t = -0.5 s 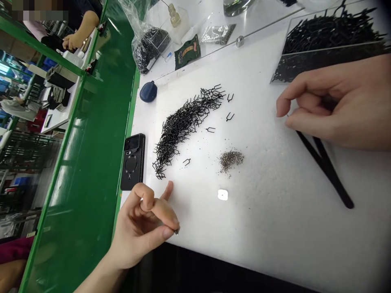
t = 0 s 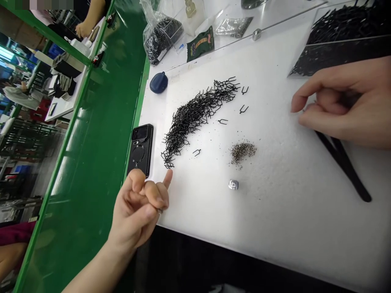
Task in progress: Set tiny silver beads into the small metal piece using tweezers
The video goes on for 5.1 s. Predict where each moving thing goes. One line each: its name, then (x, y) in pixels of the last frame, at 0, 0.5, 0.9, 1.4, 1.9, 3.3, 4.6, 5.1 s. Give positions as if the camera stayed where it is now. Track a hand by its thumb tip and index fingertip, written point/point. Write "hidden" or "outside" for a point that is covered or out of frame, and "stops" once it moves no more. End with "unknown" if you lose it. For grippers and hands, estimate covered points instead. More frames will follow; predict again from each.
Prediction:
tiny dark metal piece with clinging beads: (160, 212) (119, 207) (124, 196) (142, 201) (176, 177) (198, 138) (231, 134) (230, 132)
left hand: (157, 207)/(138, 198) (100, 210)/(119, 188) (108, 197)/(124, 178) (129, 197)/(135, 186) (175, 178)/(154, 182) (197, 136)/(166, 142) (240, 137)/(191, 138) (227, 139)/(190, 134)

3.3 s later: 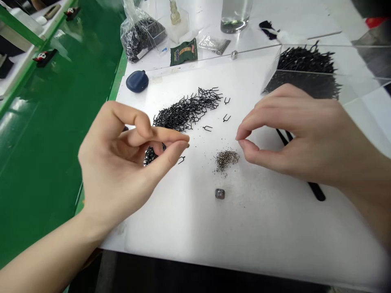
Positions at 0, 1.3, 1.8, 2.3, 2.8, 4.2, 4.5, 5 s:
tiny dark metal piece with clinging beads: (188, 144) (226, 141) (223, 139) (224, 143) (221, 144) (216, 141) stops
left hand: (186, 142)/(150, 147) (236, 145)/(181, 144) (218, 146)/(180, 140) (212, 150)/(202, 154) (218, 149)/(179, 142) (218, 148)/(183, 136) (216, 149)/(181, 131) (223, 153)/(182, 131)
right hand: (246, 138)/(244, 147) (230, 143)/(221, 147) (228, 143)/(223, 152) (223, 144)/(221, 149) (224, 146)/(225, 151) (239, 152)/(237, 160) (239, 154)/(238, 162) (232, 149)/(229, 145)

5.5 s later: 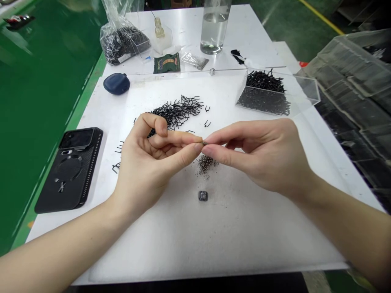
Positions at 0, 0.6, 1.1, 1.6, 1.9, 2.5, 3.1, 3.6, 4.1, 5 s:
tiny dark metal piece with clinging beads: (203, 143) (204, 147) (204, 146) (202, 146) (200, 145) (197, 149) (200, 152) (206, 151) (205, 151) (202, 145)
left hand: (208, 149)/(165, 138) (203, 152)/(170, 145) (208, 153)/(168, 136) (200, 155)/(163, 136) (198, 154)/(163, 134) (197, 159)/(169, 136) (201, 160)/(174, 140) (203, 157)/(168, 142) (208, 155)/(170, 140) (198, 151)/(163, 138)
right hand: (201, 150)/(203, 151) (205, 149)/(205, 155) (207, 146)/(207, 154) (210, 144)/(211, 152) (215, 151)/(210, 155) (218, 153)/(211, 162) (222, 152)/(213, 153) (206, 155)/(200, 150) (205, 153)/(206, 157) (209, 150)/(212, 154)

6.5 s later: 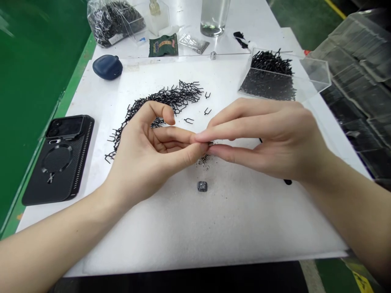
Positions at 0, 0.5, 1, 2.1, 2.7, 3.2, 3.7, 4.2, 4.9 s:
tiny dark metal piece with clinging beads: (208, 144) (207, 147) (206, 142) (209, 132) (208, 135) (207, 138) (199, 124) (199, 123) (208, 131)
left hand: (210, 153)/(171, 126) (208, 154)/(171, 127) (211, 149)/(173, 128) (204, 142)/(201, 133) (210, 143)/(184, 127) (208, 140)/(178, 124) (197, 130)/(181, 111) (203, 140)/(175, 112) (211, 138)/(181, 116)
right hand: (210, 150)/(195, 149) (211, 151)/(208, 160) (207, 142)/(209, 146) (211, 137)/(213, 141) (210, 139)/(210, 143) (205, 138)/(205, 145) (216, 142)/(210, 151) (218, 142)/(218, 145) (210, 136)/(209, 143)

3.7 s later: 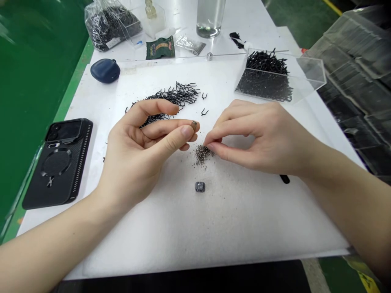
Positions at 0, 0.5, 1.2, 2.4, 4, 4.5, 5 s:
tiny dark metal piece with clinging beads: (194, 126) (195, 125) (203, 132) (192, 125) hidden outside (6, 218)
left hand: (193, 132)/(176, 113) (199, 142)/(171, 114) (206, 140)/(176, 118) (197, 137)/(195, 108) unknown
right hand: (213, 143)/(207, 152) (215, 143)/(215, 146) (206, 137)/(205, 144) (214, 143)/(211, 154) (236, 89)/(217, 126) (225, 109)/(221, 133) unknown

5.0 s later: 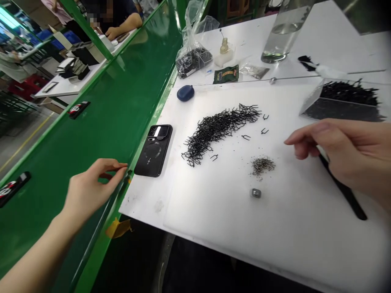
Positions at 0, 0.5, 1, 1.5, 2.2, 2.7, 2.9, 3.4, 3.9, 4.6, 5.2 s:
black tweezers: (342, 186) (342, 186) (342, 186) (331, 166) (359, 134) (350, 140) (348, 143) (346, 145) (345, 145) (327, 168) (325, 166)
left hand: (128, 169)/(123, 165) (207, 156)/(214, 158) (267, 186)/(275, 183) (253, 191)/(260, 193) (263, 192)/(257, 193) (258, 189)/(258, 195) (257, 188)/(255, 194) (257, 190)/(251, 198) stops

